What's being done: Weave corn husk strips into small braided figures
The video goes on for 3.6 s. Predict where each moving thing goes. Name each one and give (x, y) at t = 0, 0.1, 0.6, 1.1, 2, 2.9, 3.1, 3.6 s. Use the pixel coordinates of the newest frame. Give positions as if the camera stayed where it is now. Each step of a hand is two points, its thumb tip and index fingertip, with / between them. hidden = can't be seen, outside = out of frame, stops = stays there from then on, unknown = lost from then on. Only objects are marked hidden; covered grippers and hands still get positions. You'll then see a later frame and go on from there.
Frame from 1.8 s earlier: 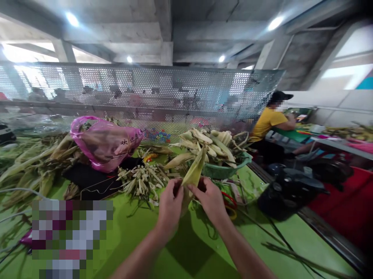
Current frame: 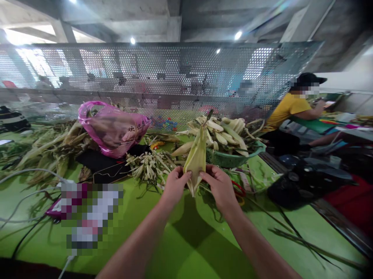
pale green corn husk: (196, 160) (196, 160) (187, 158) (188, 158) (183, 170) (194, 175) (193, 172) (188, 169)
scissors with red and yellow handles: (238, 191) (238, 191) (238, 191) (238, 191) (238, 191) (238, 191) (238, 191) (219, 188)
left hand: (192, 172)/(190, 173) (193, 174)/(192, 173) (186, 172)/(184, 171) (190, 176)/(189, 172) (200, 182)/(198, 192) (191, 174)/(190, 181) (190, 174)/(188, 180) (184, 173)/(184, 179)
right hand: (200, 171)/(199, 169) (202, 170)/(200, 168) (193, 179)/(196, 182) (195, 175)/(194, 178) (205, 175)/(199, 172) (200, 174)/(200, 170) (203, 172)/(198, 168) (225, 192)/(215, 181)

